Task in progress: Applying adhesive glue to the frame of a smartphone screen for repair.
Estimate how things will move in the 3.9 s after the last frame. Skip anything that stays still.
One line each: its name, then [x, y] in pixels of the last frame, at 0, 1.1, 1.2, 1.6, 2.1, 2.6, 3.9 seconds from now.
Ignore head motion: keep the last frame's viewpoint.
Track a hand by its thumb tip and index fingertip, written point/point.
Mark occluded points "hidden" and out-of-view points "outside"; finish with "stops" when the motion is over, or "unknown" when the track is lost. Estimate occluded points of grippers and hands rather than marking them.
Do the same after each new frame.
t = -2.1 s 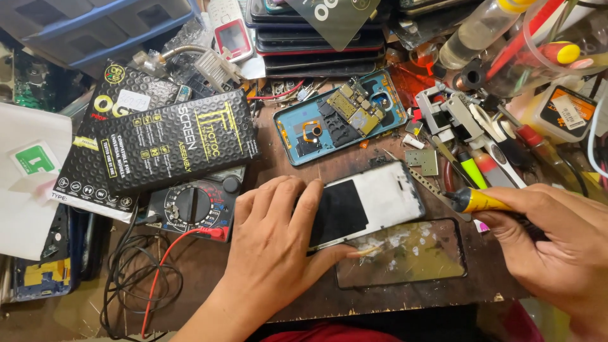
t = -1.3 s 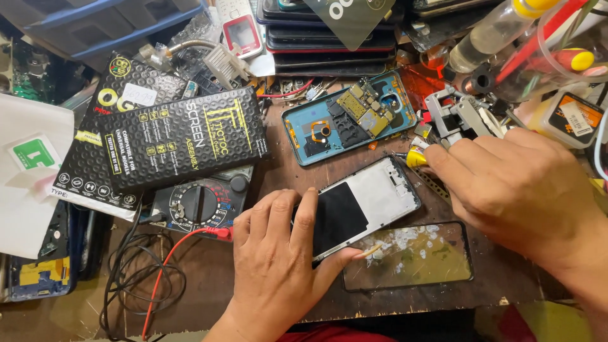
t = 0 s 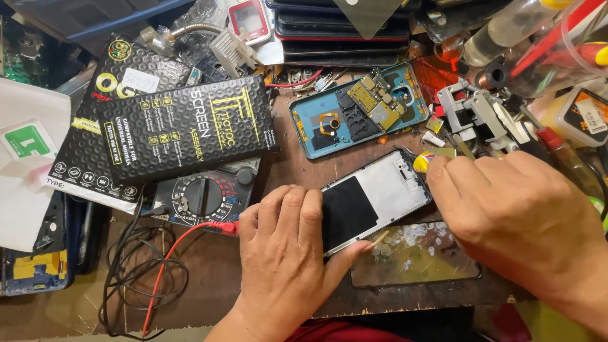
yellow glue tube: [426, 163] [438, 188] [439, 191] [445, 200] [450, 209] [507, 203] [467, 192]
white and black smartphone frame: [367, 200] [366, 203] [366, 203] [366, 203] [365, 203] [368, 202] [378, 211]
left hand: [373, 245]/[318, 197] [370, 243]/[317, 198] [370, 243]/[317, 198] [372, 243]/[317, 198] [371, 243]/[318, 198] [372, 243]/[320, 195] [397, 269]/[330, 207]
right hand: [432, 166]/[456, 177] [448, 188]/[462, 211] [448, 188]/[465, 215] [451, 197]/[475, 219] [444, 212]/[479, 226] [516, 196]/[489, 194] [415, 206]/[431, 201]

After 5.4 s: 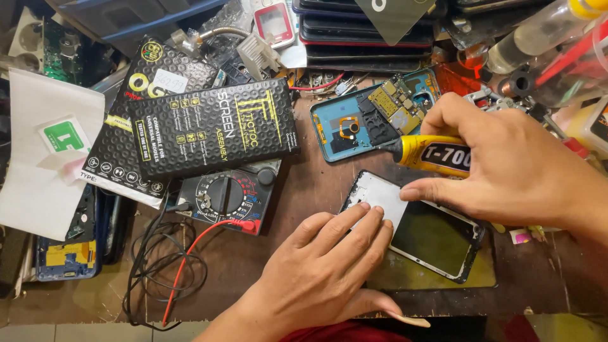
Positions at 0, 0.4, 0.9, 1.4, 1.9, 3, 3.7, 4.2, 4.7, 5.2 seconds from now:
yellow glue tube: [445, 157] [393, 170] [386, 169] [385, 169] [385, 169] [390, 178] [402, 186] [418, 191] [433, 198] [450, 205]
left hand: [411, 316]/[388, 226] [412, 302]/[391, 212] [408, 293]/[389, 209] [407, 292]/[390, 209] [409, 296]/[391, 209] [410, 303]/[392, 210] [409, 301]/[389, 210] [410, 301]/[392, 210] stops
right hand: [407, 199]/[437, 142] [408, 162]/[397, 160] [396, 167]/[398, 159] [393, 166]/[398, 160] [392, 167]/[400, 161] [396, 178]/[418, 185] [411, 194]/[419, 185] [430, 204]/[431, 189] [445, 209]/[446, 197] [466, 217]/[461, 201]

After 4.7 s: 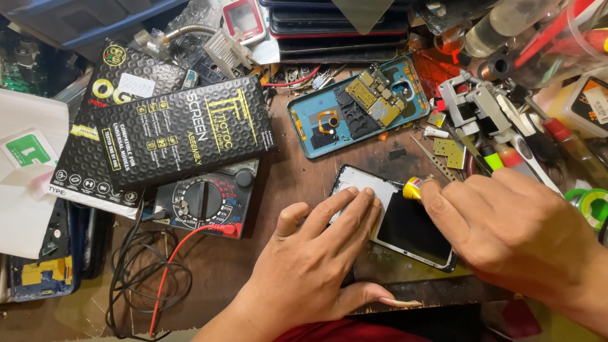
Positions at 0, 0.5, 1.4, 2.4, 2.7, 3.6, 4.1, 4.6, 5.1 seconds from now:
yellow glue tube: [415, 189] [433, 195] [467, 209] [498, 215] [504, 218] [522, 262] [493, 210] [450, 152] [445, 150]
white and black smartphone frame: [392, 218] [397, 217] [402, 218] [405, 216] [405, 216] [403, 219] [387, 202] [383, 201] [379, 197]
left hand: [397, 295]/[376, 204] [399, 295]/[378, 204] [400, 294]/[379, 206] [401, 295]/[380, 206] [402, 295]/[379, 207] [388, 263]/[356, 168] [372, 278]/[341, 191] [418, 299]/[400, 208] [432, 287]/[402, 204]
right hand: [427, 200]/[428, 187] [449, 206]/[444, 190] [495, 224]/[481, 204] [540, 233]/[514, 209] [505, 300]/[520, 217] [523, 236]/[494, 245] [495, 179]/[451, 175] [490, 151]/[489, 170] [494, 150]/[494, 174]

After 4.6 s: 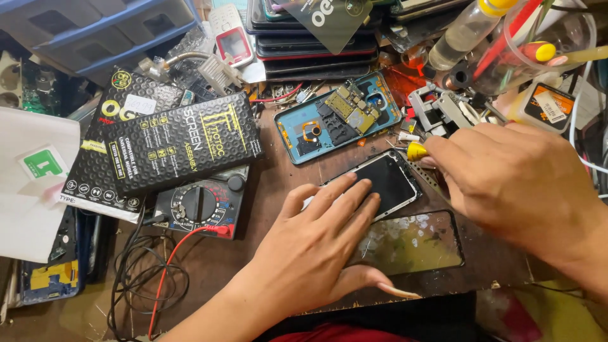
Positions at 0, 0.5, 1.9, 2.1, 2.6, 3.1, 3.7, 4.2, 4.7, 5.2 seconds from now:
left hand: [393, 281]/[375, 200] [406, 270]/[377, 198] stops

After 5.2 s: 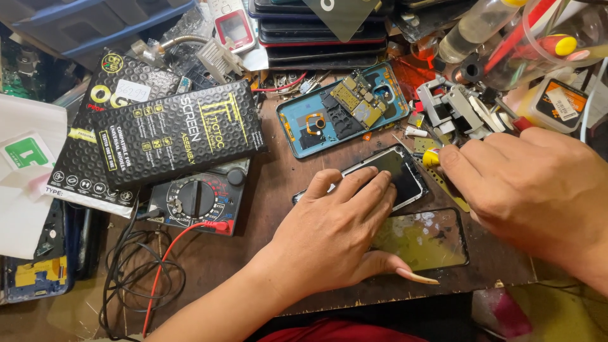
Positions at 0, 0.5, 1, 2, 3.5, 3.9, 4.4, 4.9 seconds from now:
yellow glue tube: [432, 159] [429, 154] [426, 151] [436, 143] [508, 158] [504, 170] [426, 157] [418, 154]
white and black smartphone frame: [363, 192] [363, 192] [363, 192] [362, 191] [393, 192] [376, 198] [359, 201] [356, 199]
left hand: [414, 271]/[386, 195] [415, 270]/[388, 194] [415, 271]/[389, 194] [414, 271]/[390, 192] [430, 260]/[391, 198] [372, 318]/[334, 247] [343, 268]/[308, 207] [340, 259]/[310, 197]
right hand: [456, 153]/[465, 166] [456, 146]/[465, 167] [470, 143]/[468, 169] [460, 138]/[474, 155] [494, 158]/[505, 148] [493, 170]/[494, 153] [464, 159]/[437, 151] [457, 146]/[447, 153]

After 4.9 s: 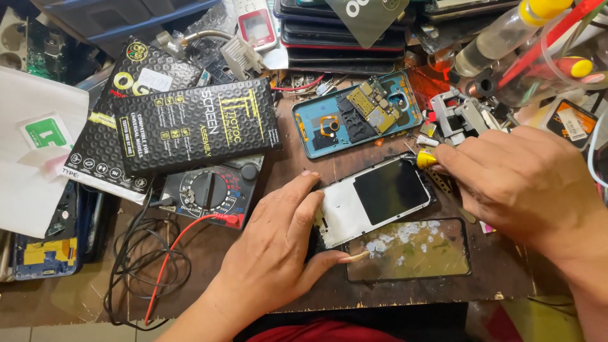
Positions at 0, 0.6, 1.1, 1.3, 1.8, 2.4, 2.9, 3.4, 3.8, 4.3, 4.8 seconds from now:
yellow glue tube: [429, 161] [429, 158] [431, 157] [433, 157] [398, 173] [389, 173] [397, 170] [352, 185] [345, 189] [351, 189] [378, 226]
white and black smartphone frame: [370, 199] [369, 200] [370, 199] [369, 199] [365, 201] [362, 201] [362, 200] [355, 202] [354, 202] [354, 202] [360, 200]
left hand: [348, 258]/[322, 195] [351, 258]/[324, 196] [350, 257]/[325, 197] [352, 259]/[324, 198] [350, 261]/[322, 197] [350, 260]/[321, 198] [350, 261]/[320, 195] [347, 261]/[309, 200] [346, 261]/[310, 199] stops
right hand: [469, 156]/[458, 162] [478, 156]/[461, 160] [471, 156]/[454, 154] [471, 154]/[450, 147] [436, 168]/[413, 165] [416, 169]/[405, 166] [440, 163]/[417, 165] [380, 177]/[373, 182] [357, 183]/[367, 189] [374, 183]/[370, 181] [395, 230]/[392, 215]

